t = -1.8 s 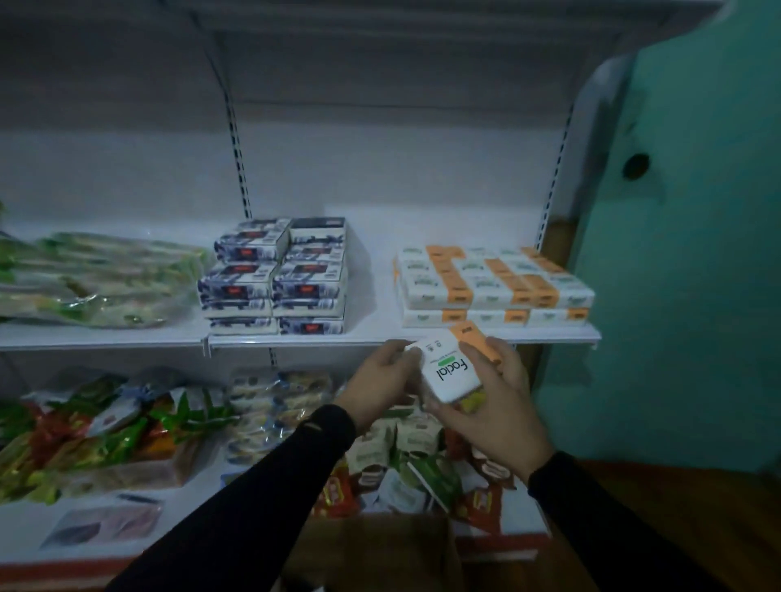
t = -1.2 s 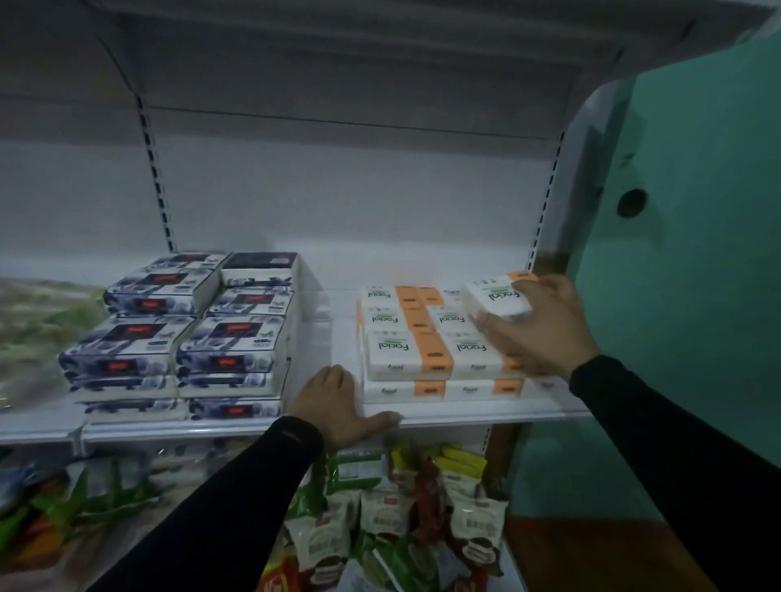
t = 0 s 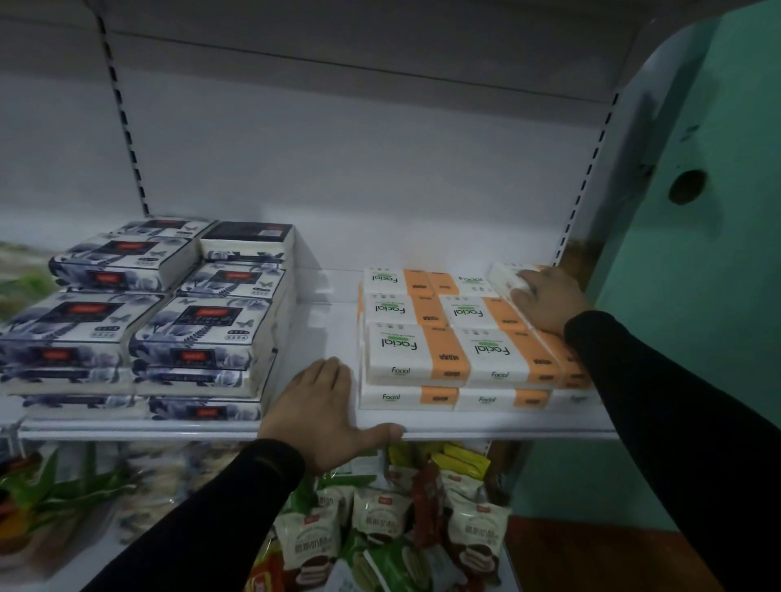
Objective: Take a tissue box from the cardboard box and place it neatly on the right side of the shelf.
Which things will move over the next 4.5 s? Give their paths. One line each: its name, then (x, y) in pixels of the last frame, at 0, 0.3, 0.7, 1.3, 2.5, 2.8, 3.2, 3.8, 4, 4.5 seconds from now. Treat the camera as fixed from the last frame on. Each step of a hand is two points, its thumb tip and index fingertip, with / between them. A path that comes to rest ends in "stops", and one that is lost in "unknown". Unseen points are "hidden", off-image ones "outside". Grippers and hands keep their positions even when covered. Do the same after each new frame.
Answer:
white and orange tissue pack: outside outside outside outside outside outside outside (478, 444) (575, 349) (575, 335)
left hand: (399, 430)/(347, 368) (398, 428)/(346, 359) (401, 429)/(346, 361) outside/(322, 562) outside outside outside (353, 503)/(336, 412) (386, 433)/(343, 376) (395, 441)/(343, 391)
right hand: (515, 288)/(520, 278) (507, 280)/(517, 270) (521, 271)/(536, 253) (521, 560)/(517, 457) outside outside outside (523, 423)/(536, 398) (608, 336)/(612, 330) (588, 328)/(611, 314)

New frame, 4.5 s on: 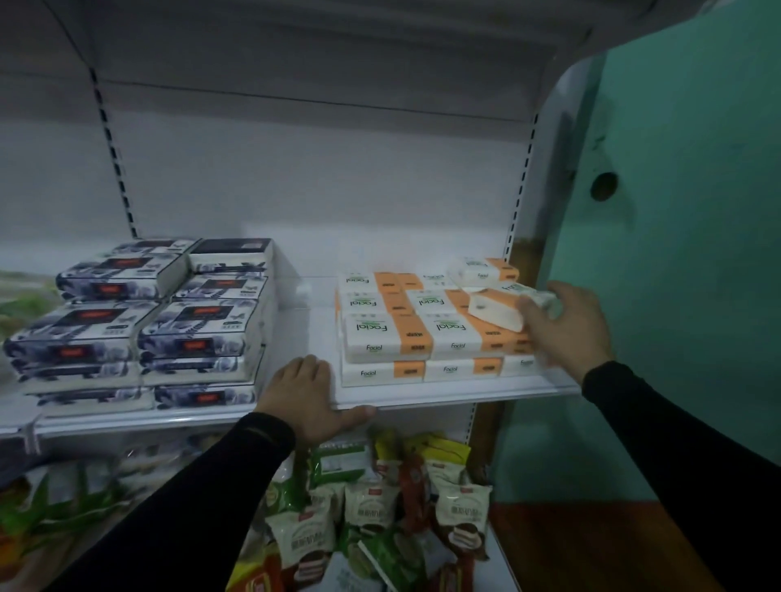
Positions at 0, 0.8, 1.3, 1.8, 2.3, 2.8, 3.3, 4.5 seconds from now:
white and orange tissue pack: (512, 305) (493, 298) (491, 285) (489, 285) (503, 287) stops
white and orange tissue pack: outside outside outside outside outside outside outside (440, 408)
left hand: (374, 407)/(327, 377) (371, 407)/(328, 369) (372, 407)/(330, 368) (374, 405)/(329, 370) (306, 524)/(298, 482) outside outside (323, 460)/(305, 398)
right hand: (524, 300)/(544, 289) (485, 307)/(493, 287) (474, 292)/(493, 278) (477, 278)/(492, 269) (405, 441)/(412, 392) outside outside (465, 411)/(473, 391)

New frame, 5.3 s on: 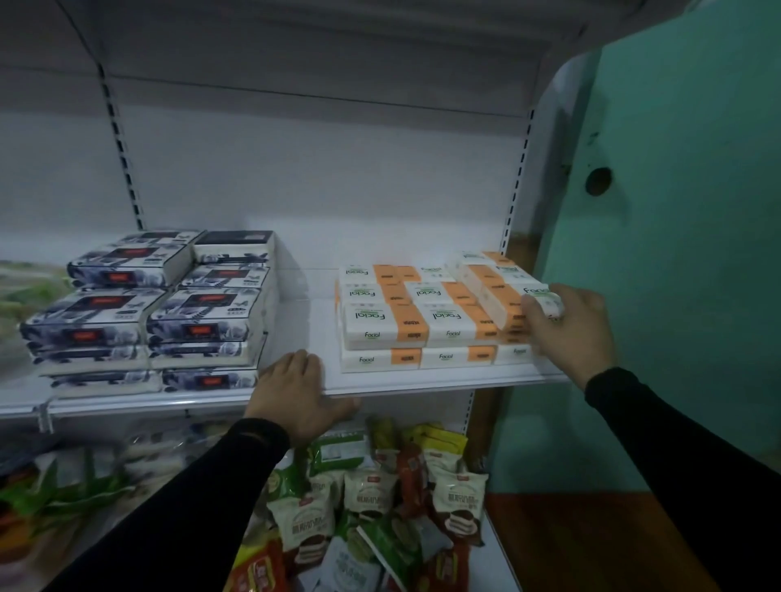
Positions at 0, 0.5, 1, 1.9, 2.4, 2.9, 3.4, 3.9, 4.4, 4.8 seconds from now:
white and orange tissue pack: hidden hidden hidden hidden hidden outside (311, 586) (409, 398) (427, 275) (426, 273)
left hand: (360, 398)/(318, 369) (361, 389)/(316, 369) (361, 387)/(317, 370) outside unknown
right hand: (526, 300)/(547, 295) (503, 309)/(528, 300) (500, 301)/(523, 287) outside outside outside outside/(330, 530) (378, 480)/(421, 366) (403, 290)/(436, 259) (396, 275)/(425, 261)

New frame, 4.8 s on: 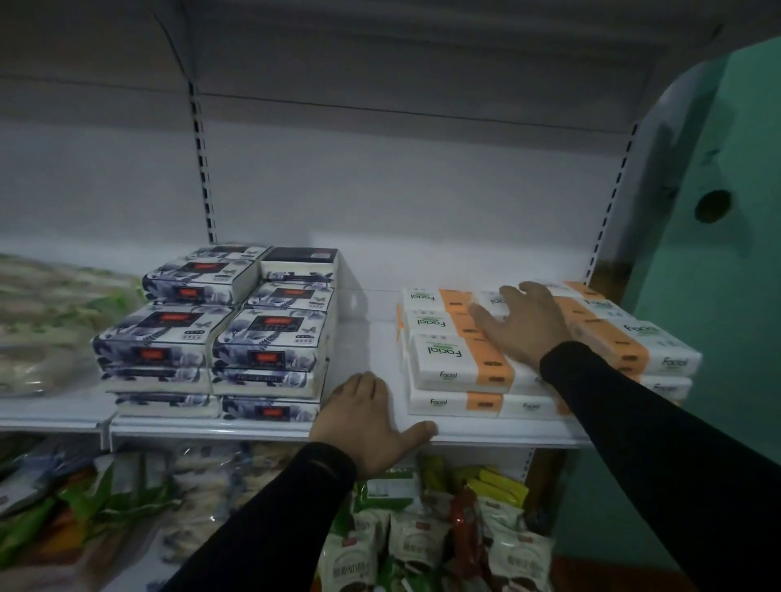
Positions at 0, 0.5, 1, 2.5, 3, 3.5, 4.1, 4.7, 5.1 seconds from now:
white and orange tissue pack: outside outside outside outside outside outside outside (516, 361) (508, 332)
left hand: (434, 424)/(381, 391) (434, 423)/(384, 383) (435, 427)/(382, 378) outside outside outside outside (510, 440)/(461, 318) (430, 417)/(382, 395)
right hand: (473, 306)/(503, 291) (469, 307)/(486, 289) (464, 296)/(484, 280) outside outside outside outside (507, 406)/(539, 336) (509, 335)/(541, 312)

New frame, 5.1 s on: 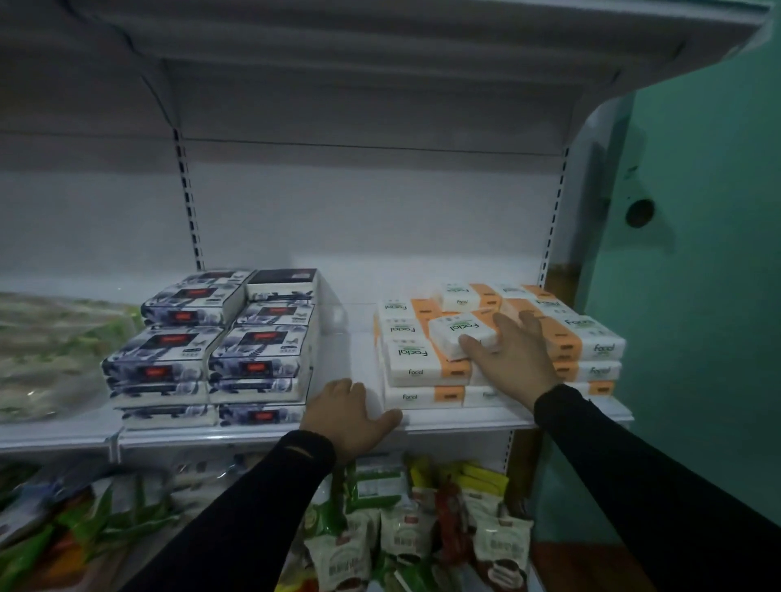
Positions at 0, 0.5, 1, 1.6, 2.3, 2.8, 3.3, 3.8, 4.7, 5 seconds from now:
white and orange tissue pack: (466, 332) (472, 326) (473, 313) (480, 315) stops
white and orange tissue pack: outside outside outside outside outside outside outside outside (487, 343) (482, 340)
left hand: (402, 410)/(362, 395) (408, 416)/(367, 399) (408, 417)/(367, 400) (408, 413)/(368, 402) outside unknown
right hand: (464, 334)/(493, 313) (450, 338)/(459, 319) (448, 315)/(460, 309) (456, 325)/(464, 308) outside outside outside outside (453, 358)/(495, 323) (459, 351)/(479, 325)

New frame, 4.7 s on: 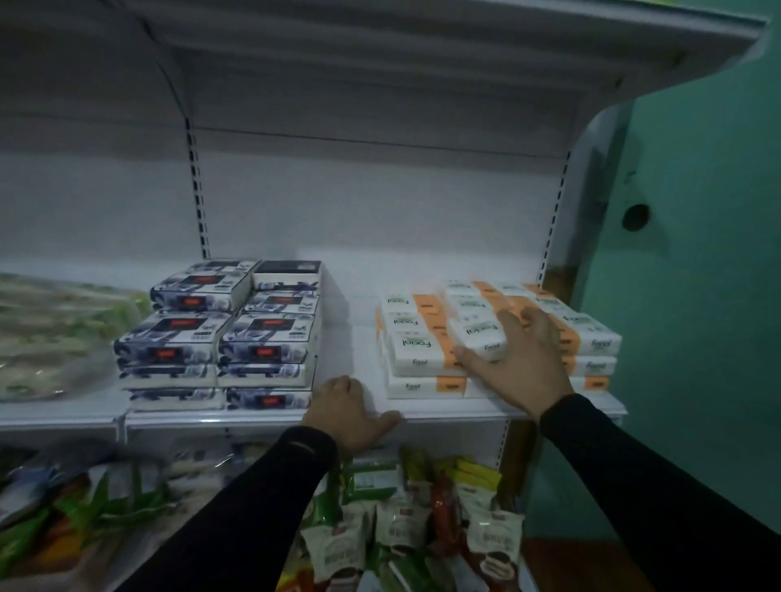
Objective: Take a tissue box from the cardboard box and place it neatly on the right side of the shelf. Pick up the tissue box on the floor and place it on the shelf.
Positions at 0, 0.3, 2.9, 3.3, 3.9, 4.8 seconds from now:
white and orange tissue pack: hidden hidden hidden outside (593, 355) (411, 290)
right hand: (458, 347)/(498, 316) (462, 341)/(482, 318) unknown

